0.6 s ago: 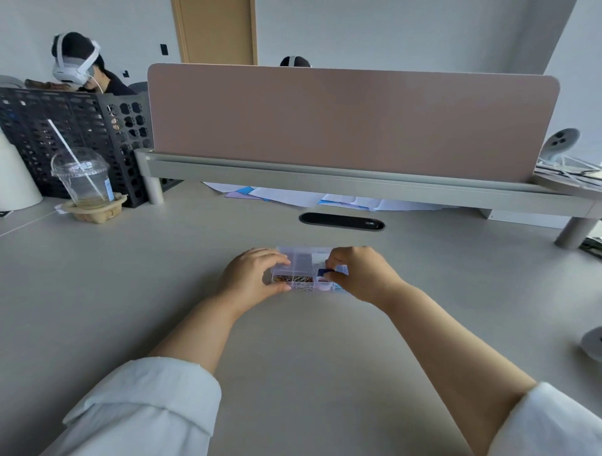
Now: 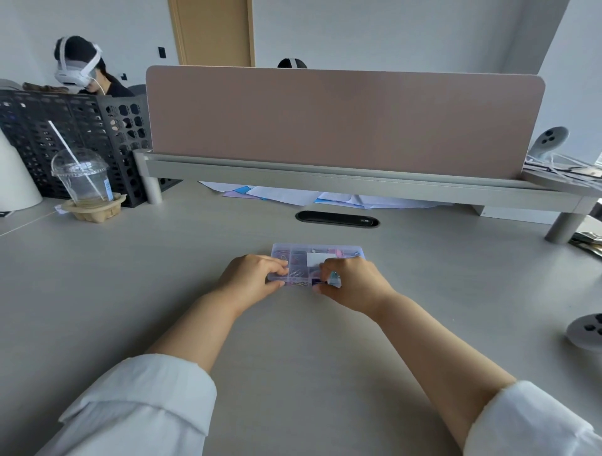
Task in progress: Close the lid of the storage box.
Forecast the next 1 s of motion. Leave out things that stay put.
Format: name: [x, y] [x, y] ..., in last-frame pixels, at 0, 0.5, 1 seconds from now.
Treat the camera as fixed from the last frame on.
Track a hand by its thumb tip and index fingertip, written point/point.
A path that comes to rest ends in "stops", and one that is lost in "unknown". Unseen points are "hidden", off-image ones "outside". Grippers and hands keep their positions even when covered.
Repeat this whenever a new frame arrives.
right hand: [318, 280]/[323, 278] [319, 278]/[321, 267] [333, 282]/[328, 269]

